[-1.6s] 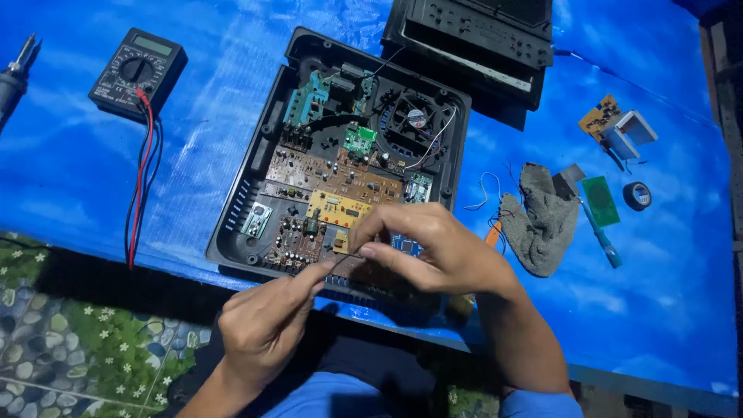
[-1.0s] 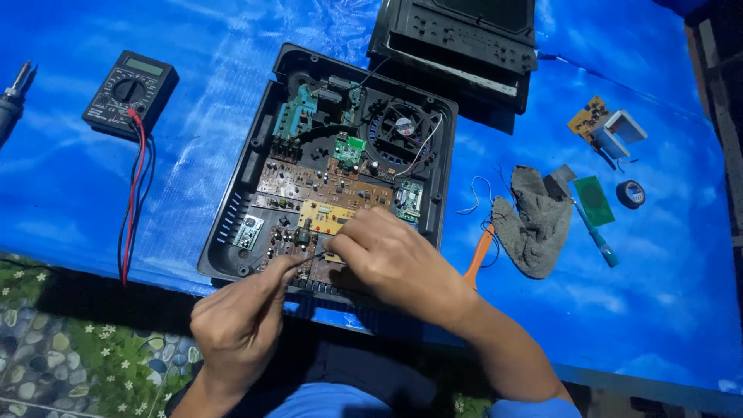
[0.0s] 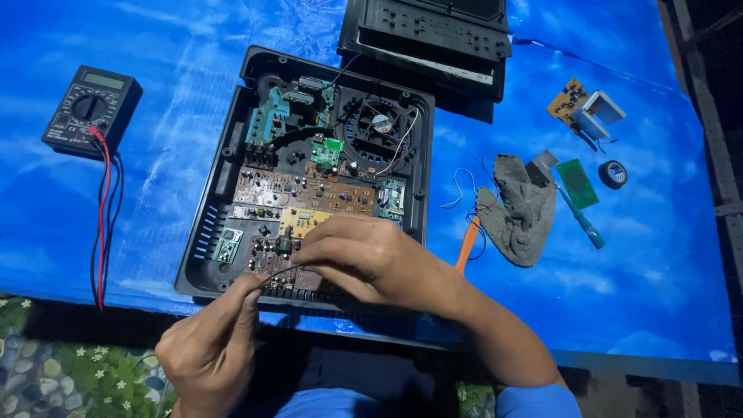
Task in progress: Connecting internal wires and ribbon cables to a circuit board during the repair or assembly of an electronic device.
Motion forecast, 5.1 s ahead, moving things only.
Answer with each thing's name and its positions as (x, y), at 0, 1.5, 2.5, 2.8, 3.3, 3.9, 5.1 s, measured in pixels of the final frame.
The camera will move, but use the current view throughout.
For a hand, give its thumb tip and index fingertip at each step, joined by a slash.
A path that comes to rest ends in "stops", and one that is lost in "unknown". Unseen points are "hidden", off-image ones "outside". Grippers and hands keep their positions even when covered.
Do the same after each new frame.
short black wire: (282, 271) (334, 225) (399, 135) (392, 140) (389, 138) (391, 147) (383, 152)
left hand: (251, 293)/(252, 274) (302, 255)/(307, 231) (379, 145)/(387, 143) (367, 146)/(373, 144) (359, 146)/(364, 154) (374, 162)/(380, 180) (362, 156)/(368, 168)
right hand: (315, 271)/(300, 258) (363, 222)/(347, 205) (423, 139)/(414, 129) (416, 145)/(406, 136) (413, 140)/(402, 131) (408, 144)/(399, 138) (403, 152)/(395, 140)

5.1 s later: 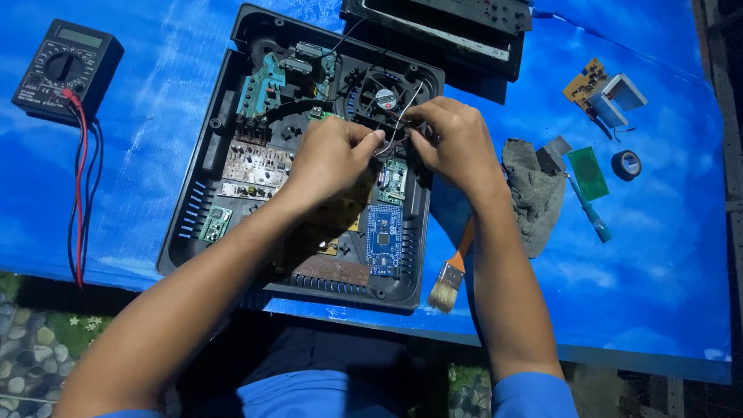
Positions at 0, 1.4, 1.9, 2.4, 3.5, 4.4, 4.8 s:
short black wire: (392, 131) (272, 147) (266, 151) (338, 170) (387, 197) hidden hidden
left hand: (369, 135)/(375, 149) (256, 174)/(272, 167) (252, 177)/(266, 172) (310, 190)/(324, 187) (375, 209)/(372, 211) stops
right hand: (414, 132)/(406, 119) (401, 160)/(393, 148) (394, 152)/(406, 148) (398, 153)/(395, 148) (395, 154)/(395, 153) (403, 151)/(394, 155) (399, 158)/(391, 161)

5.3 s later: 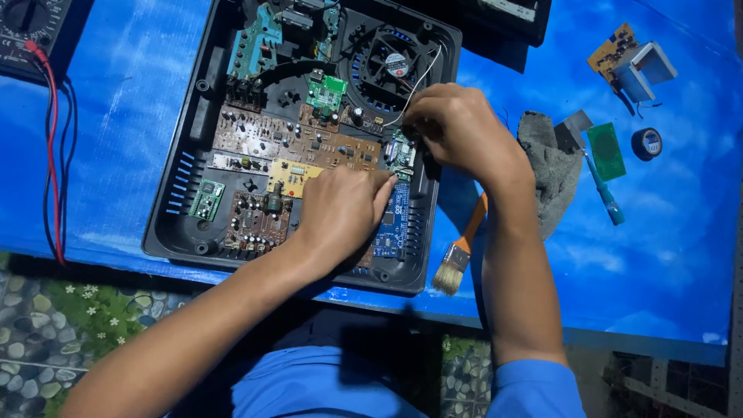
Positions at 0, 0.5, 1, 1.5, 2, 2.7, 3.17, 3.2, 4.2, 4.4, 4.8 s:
short black wire: hidden hidden hidden hidden (355, 221) (339, 225) (338, 227) (339, 226) (337, 230) (350, 232) hidden
small green circuit board with white connector: (401, 152) (401, 152) (398, 156) (397, 151) (398, 154) (430, 151) (399, 150) (399, 150) (396, 150) (398, 158) (393, 160)
left hand: (384, 179)/(386, 178) (385, 186)/(384, 183) (388, 189)/(391, 187) (389, 220)/(395, 212) (329, 243)/(329, 228) (309, 248)/(310, 231) (306, 251)/(308, 234) (306, 251)/(307, 235) (305, 253)/(303, 237) (321, 253)/(322, 234) (373, 203)/(374, 200)
right hand: (422, 130)/(407, 123) (430, 137)/(421, 129) (418, 150)/(414, 138) (416, 141)/(409, 138) (419, 149)/(412, 135) (461, 155)/(462, 146) (420, 160)/(430, 159) (419, 160)/(430, 159) (395, 161)/(417, 164) (419, 133)/(416, 123) (406, 149)/(403, 134)

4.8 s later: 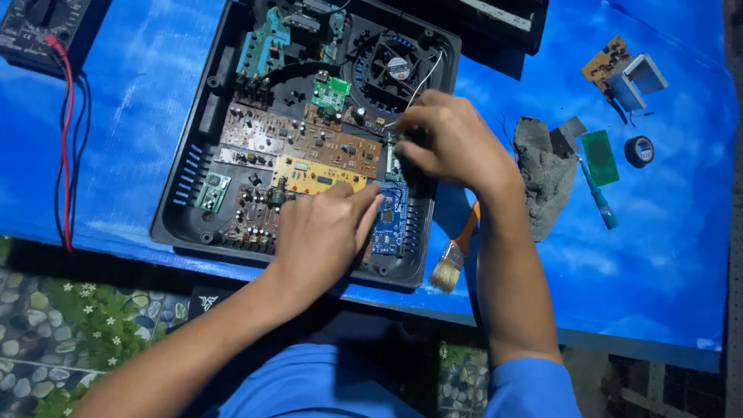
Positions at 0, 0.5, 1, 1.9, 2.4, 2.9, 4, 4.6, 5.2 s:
left hand: (373, 197)/(374, 194) (383, 190)/(379, 191) (377, 183)/(372, 187) (388, 190)/(375, 178) (387, 191)/(377, 177) (390, 191)/(381, 170) (387, 192)/(381, 168) (386, 194)/(382, 170) (375, 199)/(385, 169)
right hand: (406, 147)/(403, 133) (406, 148)/(405, 142) (409, 148)/(408, 144) (406, 128)/(401, 119) (413, 111)/(421, 111) (411, 121)/(419, 118) (410, 120)/(416, 117) (410, 124)/(414, 120) (406, 126)/(411, 126)

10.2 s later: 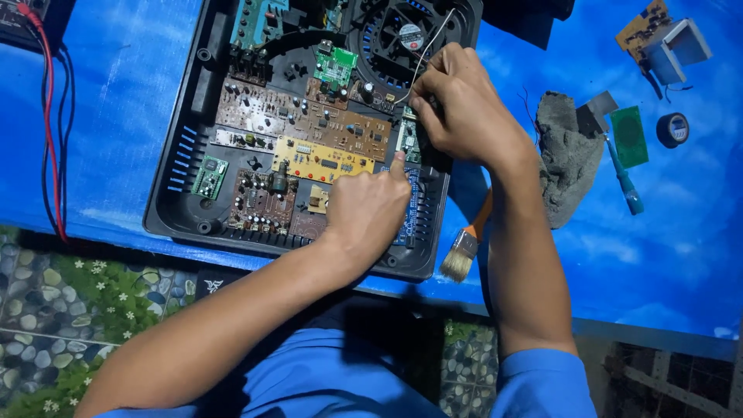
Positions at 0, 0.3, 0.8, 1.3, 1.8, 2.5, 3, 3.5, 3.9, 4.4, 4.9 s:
short black wire: hidden hidden hidden hidden hidden hidden hidden hidden (387, 243) (380, 244) (365, 248)
left hand: (383, 184)/(395, 148) (384, 182)/(398, 147) (385, 182)/(397, 149) (386, 180)/(397, 148) (387, 180)/(397, 149) (383, 184)/(398, 146) (386, 185)/(396, 146) (410, 210)/(406, 186) (365, 239)/(361, 220) (348, 248)/(350, 228) (331, 256)/(333, 233)
right hand: (418, 100)/(422, 100) (422, 105)/(422, 99) (421, 106)/(419, 100) (419, 109)/(418, 98) (421, 111)/(417, 95) (421, 108)/(415, 102) (427, 116)/(412, 96) (437, 133)/(434, 117) (424, 166)/(421, 143) (409, 189)/(401, 156) (407, 192)/(408, 165)

